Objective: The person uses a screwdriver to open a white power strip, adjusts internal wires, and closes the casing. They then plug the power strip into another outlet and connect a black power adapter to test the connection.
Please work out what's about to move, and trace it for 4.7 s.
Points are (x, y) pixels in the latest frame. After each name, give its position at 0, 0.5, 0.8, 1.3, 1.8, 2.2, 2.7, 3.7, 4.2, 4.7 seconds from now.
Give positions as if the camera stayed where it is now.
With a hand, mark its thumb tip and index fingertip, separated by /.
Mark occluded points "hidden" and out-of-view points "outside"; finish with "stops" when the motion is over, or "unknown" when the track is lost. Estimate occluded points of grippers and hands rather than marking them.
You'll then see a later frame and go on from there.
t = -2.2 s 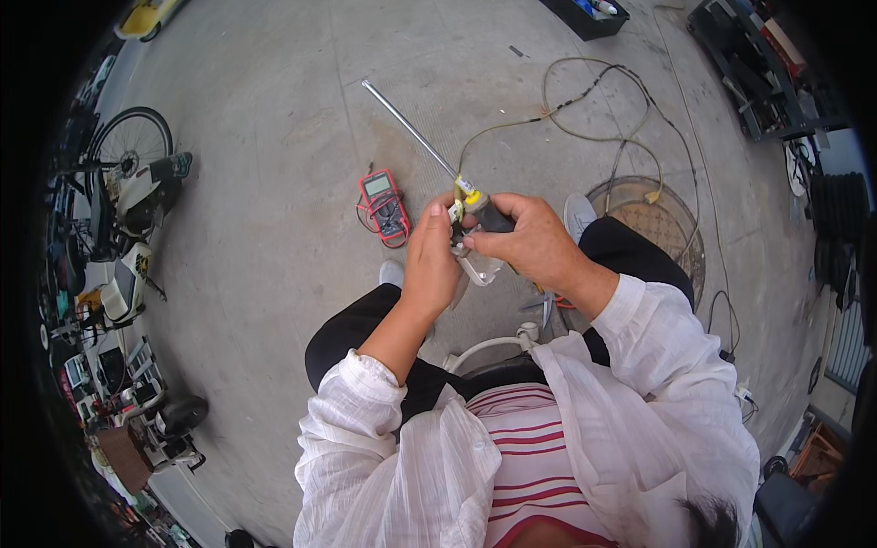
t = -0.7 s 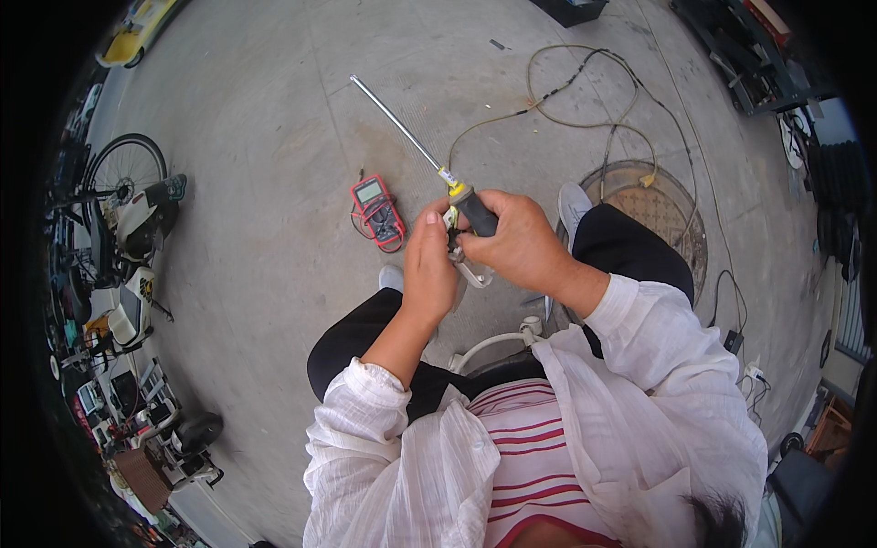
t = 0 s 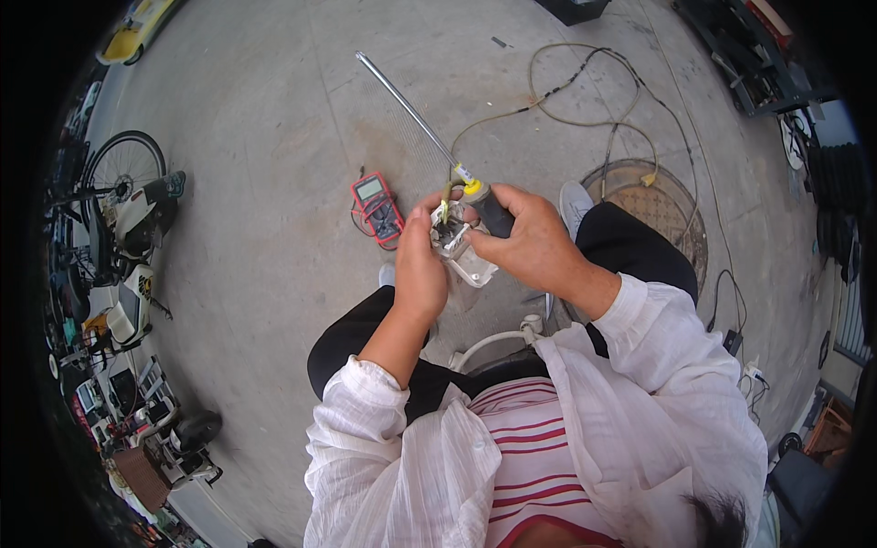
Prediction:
screwdriver with gray and yellow handle: (471, 186) (458, 208) (457, 213) (447, 249) (447, 263) (446, 259) (450, 262) (466, 257) (466, 266) (469, 269)
white power strip with cord: (459, 253) (462, 261) (462, 261) (458, 267) (454, 247) (453, 243) (456, 245) (469, 272) (466, 278) (466, 280)
left hand: (419, 209)/(457, 195) (423, 213)/(456, 195) (424, 210)/(459, 192) (421, 212)/(455, 192) (412, 217)/(459, 201) (418, 220)/(457, 198) (438, 223)/(465, 195) (446, 235)/(474, 200) stops
right hand: (471, 231)/(480, 217) (465, 246)/(474, 222) (468, 243)/(473, 215) (465, 254)/(464, 224) (468, 259)/(474, 241) (463, 255)/(475, 238) (474, 255)/(471, 236) (484, 244)/(465, 223) (479, 246)/(468, 230) (479, 244)/(472, 232)

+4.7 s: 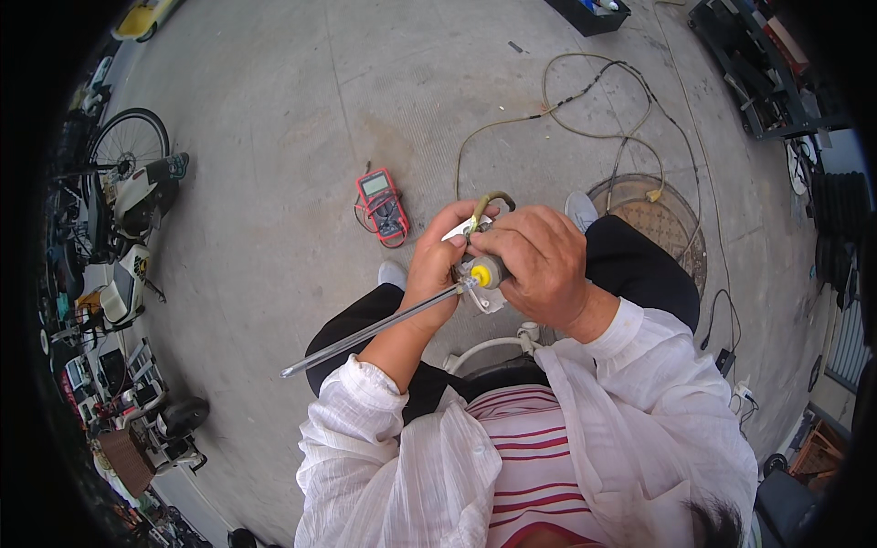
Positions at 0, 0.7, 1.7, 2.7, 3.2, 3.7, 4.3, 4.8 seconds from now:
screwdriver with gray and yellow handle: (481, 275) (504, 200) (504, 208) (513, 200) (502, 199) (504, 197) (498, 213) (498, 205)
white power strip with cord: (477, 286) (482, 265) (480, 270) (468, 274) (461, 268) (464, 270) (476, 275) (475, 279)
left hand: (458, 242)/(489, 208) (468, 225)/(459, 195) (473, 228)/(465, 215) (449, 218)/(436, 212) (430, 206)/(437, 183) (418, 199)/(475, 188) (435, 208)/(478, 203) (444, 212)/(484, 214)
right hand: (492, 251)/(487, 238) (489, 220)/(499, 196) (479, 228)/(487, 204) (490, 209)/(498, 192) (479, 221)/(475, 230) (482, 221)/(475, 224) (475, 246)/(486, 211) (479, 233)/(482, 224)

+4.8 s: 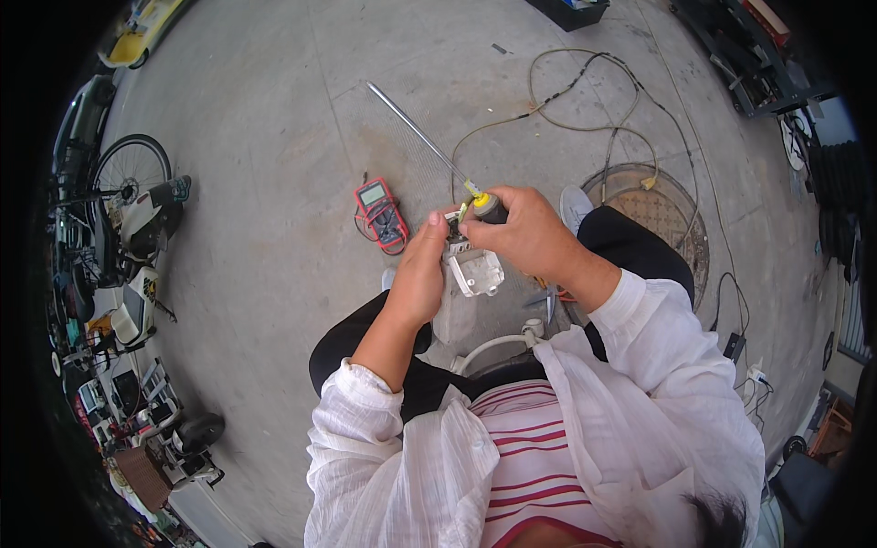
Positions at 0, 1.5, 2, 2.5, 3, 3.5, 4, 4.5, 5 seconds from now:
screwdriver with gray and yellow handle: (482, 201) (490, 212) (491, 239) (514, 217) (492, 226) (485, 238) (480, 234) (477, 227) (486, 225)
white power strip with cord: (466, 274) (471, 277) (470, 277) (465, 271) (461, 262) (450, 256) (453, 252) (454, 248) (448, 241)
left hand: (431, 212)/(471, 212) (456, 243)/(474, 212) (458, 243)/(468, 207) (453, 249)/(466, 207) (437, 234)/(450, 197) (431, 235)/(445, 186) (438, 236)/(447, 187) (438, 237)/(437, 187) (427, 233)/(432, 189)
right hand: (465, 229)/(469, 221) (478, 234)/(483, 209) (472, 246)/(481, 223) (484, 232)/(493, 209) (463, 249)/(474, 218) (459, 256)/(466, 223) (467, 249)/(472, 222) (471, 245)/(473, 215) (467, 244)/(478, 213)

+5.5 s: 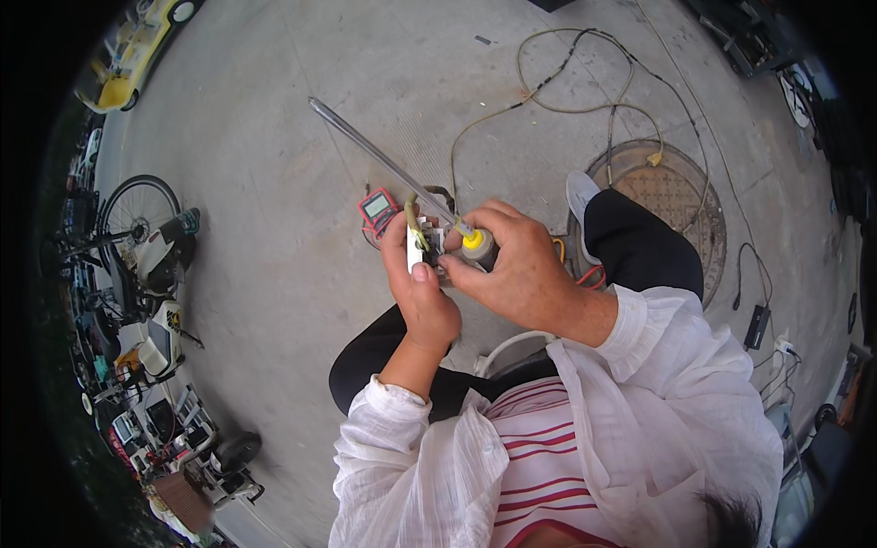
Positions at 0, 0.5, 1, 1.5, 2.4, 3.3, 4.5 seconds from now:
screwdriver with gray and yellow handle: (473, 240) (465, 246) (463, 262) (467, 254) (456, 239) (472, 215) (474, 204)
white power strip with cord: (432, 255) (434, 254) (436, 262) (433, 266) (435, 252) (454, 269) (459, 269)
left hand: (416, 262)/(410, 208) (424, 269)/(410, 211) (419, 276)/(425, 214) (424, 276)/(426, 211) (422, 252)/(431, 202) (437, 240)/(433, 221) (448, 241)/(437, 220)
right hand: (450, 266)/(461, 234) (450, 263)/(460, 238) (449, 270)/(465, 247) (453, 258)/(470, 244) (452, 247)/(460, 223) (454, 236)/(460, 209) (459, 238)/(469, 220)

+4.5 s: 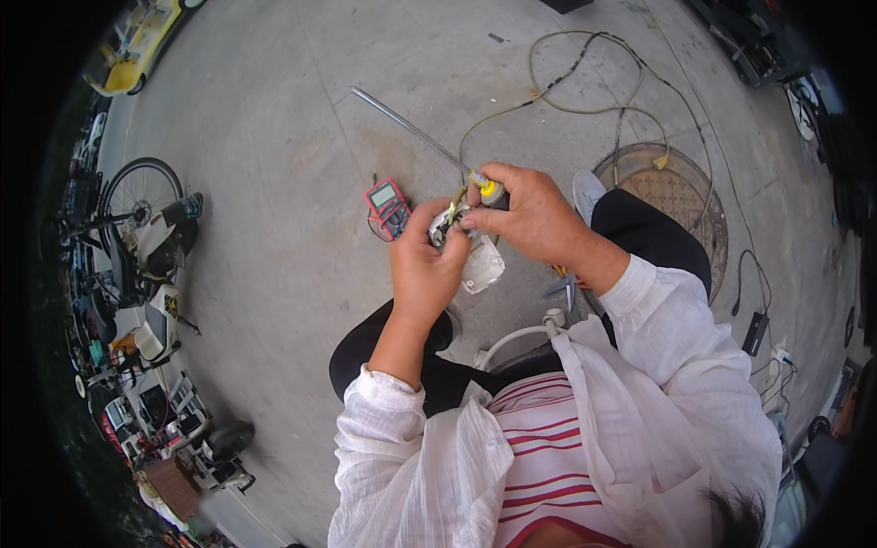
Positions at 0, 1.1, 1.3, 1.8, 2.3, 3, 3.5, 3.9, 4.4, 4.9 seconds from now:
screwdriver with gray and yellow handle: (488, 189) (480, 237) (475, 233) (474, 236) (469, 235) (463, 214) (456, 217) (457, 217) (461, 209) (451, 206)
white power strip with cord: (470, 253) (347, 237) (356, 231) (357, 230) (347, 233) (339, 233) stops
left hand: (459, 225)/(450, 205) (313, 213)/(305, 200) (321, 212)/(312, 199) (325, 211)/(314, 198) (320, 214)/(305, 203) (312, 217)/(298, 206) stops
right hand: (471, 222)/(482, 205) (516, 257)/(489, 217) (510, 254)/(480, 219) (508, 256)/(479, 220) (513, 253)/(503, 222) (520, 241)/(513, 204) (522, 243)/(519, 204) (523, 232)/(523, 199) (530, 205)/(528, 187) (520, 210)/(522, 191)

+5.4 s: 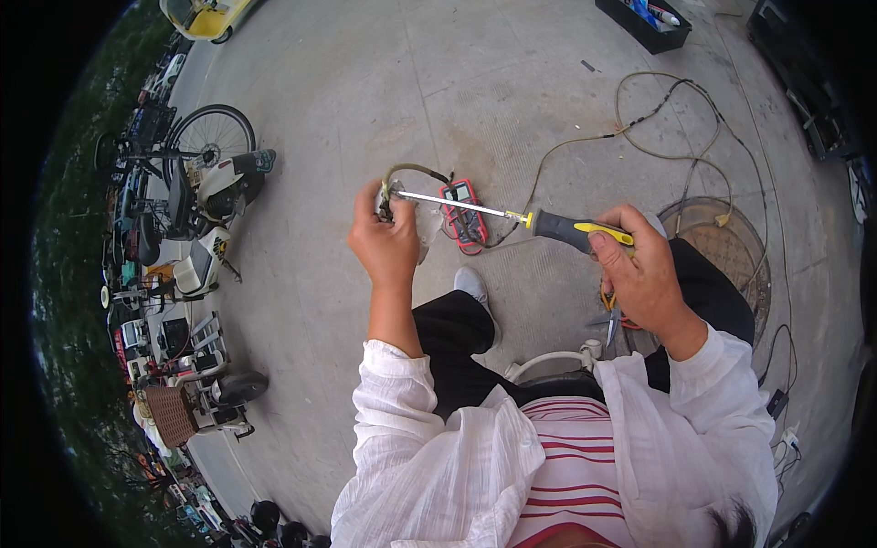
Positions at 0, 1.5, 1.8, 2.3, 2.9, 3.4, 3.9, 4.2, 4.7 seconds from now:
screwdriver with gray and yellow handle: (529, 221) (531, 219) (533, 223) (533, 219) (537, 216) (542, 208) (557, 202) (539, 203) (527, 211)
white power strip with cord: (419, 221) (421, 223) (422, 223) (425, 225) (430, 227) (426, 236) (433, 244) (422, 246) (415, 250)
left hand: (395, 197)/(382, 185) (399, 198)/(388, 185) (400, 198)/(387, 185) (404, 198)/(391, 185) (411, 200)/(399, 188) (399, 206)/(410, 181) (396, 197)/(416, 179) (374, 189)/(409, 179) (370, 196)/(409, 189)
right hand: (590, 246)/(597, 231) (593, 238)/(597, 225) (591, 235)/(593, 225) (586, 239)/(598, 217) (604, 211)/(599, 217) (608, 202)/(602, 205) (623, 196)/(616, 198) (603, 240)/(606, 196) (603, 247)/(596, 215)

